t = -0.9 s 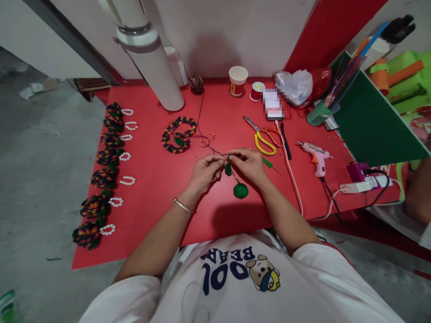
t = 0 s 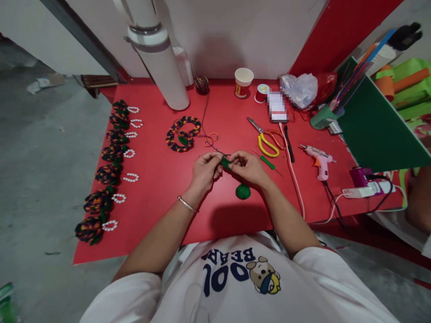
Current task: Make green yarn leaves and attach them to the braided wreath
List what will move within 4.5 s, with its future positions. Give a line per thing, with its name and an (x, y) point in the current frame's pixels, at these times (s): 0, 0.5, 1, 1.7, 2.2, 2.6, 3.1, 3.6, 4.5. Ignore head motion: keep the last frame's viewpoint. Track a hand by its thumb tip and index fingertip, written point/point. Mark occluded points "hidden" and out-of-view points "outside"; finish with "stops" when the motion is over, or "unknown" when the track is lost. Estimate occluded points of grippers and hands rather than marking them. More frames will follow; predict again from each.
left hand: (223, 155)/(221, 156) (229, 163)/(229, 159) (228, 165)/(229, 155) (224, 159)/(226, 163) (227, 165)/(227, 153) (226, 162)/(227, 159) (224, 161)/(227, 161) (224, 159)/(219, 154) (218, 151)/(218, 161)
right hand: (227, 166)/(229, 164) (233, 160)/(230, 157) (236, 160)/(230, 161) (226, 165)/(227, 161) (230, 159)/(229, 162) (234, 158)/(232, 155) (234, 156)/(233, 155) (230, 161)/(230, 159) (226, 162)/(227, 163)

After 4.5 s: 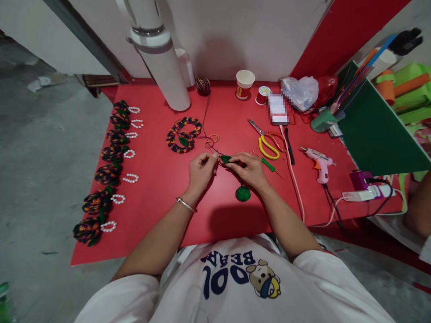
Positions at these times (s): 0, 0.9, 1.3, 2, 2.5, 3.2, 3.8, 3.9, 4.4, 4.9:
green yarn leaf with tail: (226, 160) (223, 162) (227, 170) (225, 172) (224, 167) (222, 163) (215, 163) (216, 165) (222, 172) (222, 174)
yellow-handled scissors: (265, 141) (265, 141) (265, 141) (265, 141) (265, 141) (261, 140) (260, 189) (258, 188) (255, 190) (256, 191)
left hand: (219, 153)/(218, 163) (223, 155)/(222, 159) (230, 165)/(228, 161) (230, 167)/(229, 163) (229, 164)/(226, 161) (223, 161)/(221, 161) (218, 159)/(212, 160) (219, 161)/(214, 162) (226, 169)/(222, 170) (227, 171)/(222, 172)
right hand: (226, 163)/(227, 165) (227, 168)/(226, 172) (231, 161)/(226, 154) (233, 156)/(228, 156) (239, 161)/(230, 149) (267, 144)/(271, 132) (255, 197)/(246, 196) (254, 195)/(246, 199) (251, 194)/(236, 192) (252, 197)/(237, 193)

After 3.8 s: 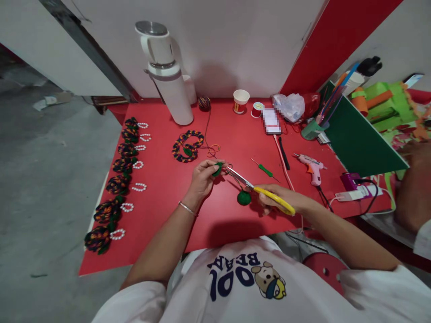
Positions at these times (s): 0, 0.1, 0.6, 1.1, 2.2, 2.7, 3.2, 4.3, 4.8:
green yarn leaf with tail: (218, 170) (219, 171) (225, 177) (225, 179) (227, 183) (224, 182) (225, 170) (225, 167) (229, 163)
yellow-handled scissors: (259, 190) (258, 190) (255, 190) (256, 192) (253, 192) (256, 190) (258, 174) (250, 147) (250, 147)
left hand: (221, 166)/(215, 168) (222, 168)/(217, 169) (229, 174)/(225, 176) (229, 176)/(225, 177) (231, 181)/(227, 183) (228, 178)/(225, 181) (228, 170)/(225, 168) (223, 162)/(221, 163) (225, 168)/(226, 165)
right hand: (256, 197)/(247, 199) (254, 195)/(248, 201) (252, 194)/(238, 195) (253, 196)/(239, 196) (249, 199)/(237, 199) (254, 197)/(240, 196) (248, 179)/(253, 160) (228, 162)/(224, 164) (230, 167)/(225, 162)

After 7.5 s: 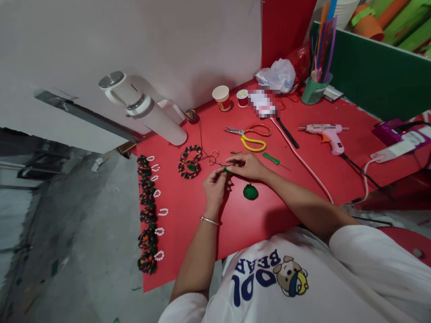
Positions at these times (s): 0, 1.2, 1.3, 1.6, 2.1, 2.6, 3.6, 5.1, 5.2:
green yarn leaf: (191, 167) (191, 167) (191, 167) (191, 167) (191, 167) (193, 168) (224, 170) (215, 169) (216, 169)
left hand: (228, 171)/(226, 169) (228, 172)/(225, 168) (228, 172)/(226, 168) (229, 170)/(227, 168) (186, 168)/(185, 167) (193, 168)/(193, 168) (224, 171)/(224, 171) (218, 171)/(215, 169) (222, 172)/(217, 169)

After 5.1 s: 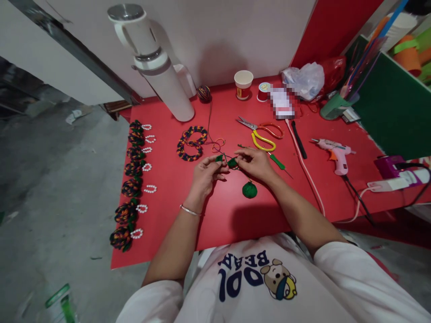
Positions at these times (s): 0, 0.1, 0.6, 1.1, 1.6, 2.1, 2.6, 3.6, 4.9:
green yarn leaf with tail: (232, 163) (232, 164) (230, 162) (230, 166) (228, 170) (226, 165) (225, 165) (218, 164) (218, 164)
green yarn leaf: (220, 158) (222, 159) (224, 160) (227, 162) (225, 162) (219, 168) (218, 163) (210, 163) (210, 163)
multicolored yarn strand: (218, 144) (218, 144) (218, 144) (218, 144) (218, 144) (218, 144) (218, 144) (216, 130) (221, 128)
left hand: (223, 161)/(219, 158) (228, 163)/(221, 158) (229, 165)/(222, 160) (226, 162)/(220, 164) (229, 163)/(218, 168) (235, 168)/(229, 165) (220, 163)/(221, 160) (206, 155)/(208, 156) (198, 156)/(201, 155)
right hand: (238, 159)/(232, 154) (236, 159)/(232, 154) (231, 167)/(226, 157) (234, 162)/(230, 161) (231, 168)/(228, 167) (232, 163)/(227, 163) (240, 154)/(238, 155) (217, 138)/(214, 138) (211, 153)/(198, 147)

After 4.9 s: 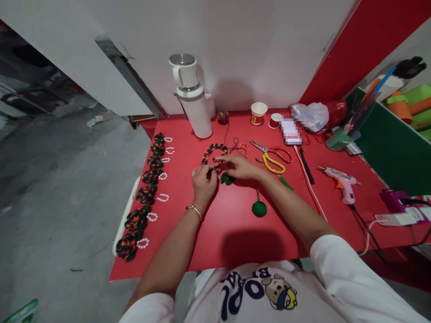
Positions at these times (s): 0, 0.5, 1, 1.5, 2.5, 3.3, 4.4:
multicolored yarn strand: (238, 148) (238, 148) (238, 158) (227, 127) stops
small dark yarn scrap: (259, 161) (259, 161) (259, 161) (259, 161) hidden hidden (246, 123)
left hand: (213, 171)/(217, 170) (210, 173)/(214, 171) (212, 176)/(217, 178) (213, 180)/(220, 174) (231, 184)/(228, 177) (228, 176)/(229, 174) (237, 138)/(235, 136)
right hand: (226, 170)/(215, 163) (240, 188)/(237, 190) (242, 162)/(242, 156) (231, 124)/(232, 118) (253, 158)/(251, 155) unknown

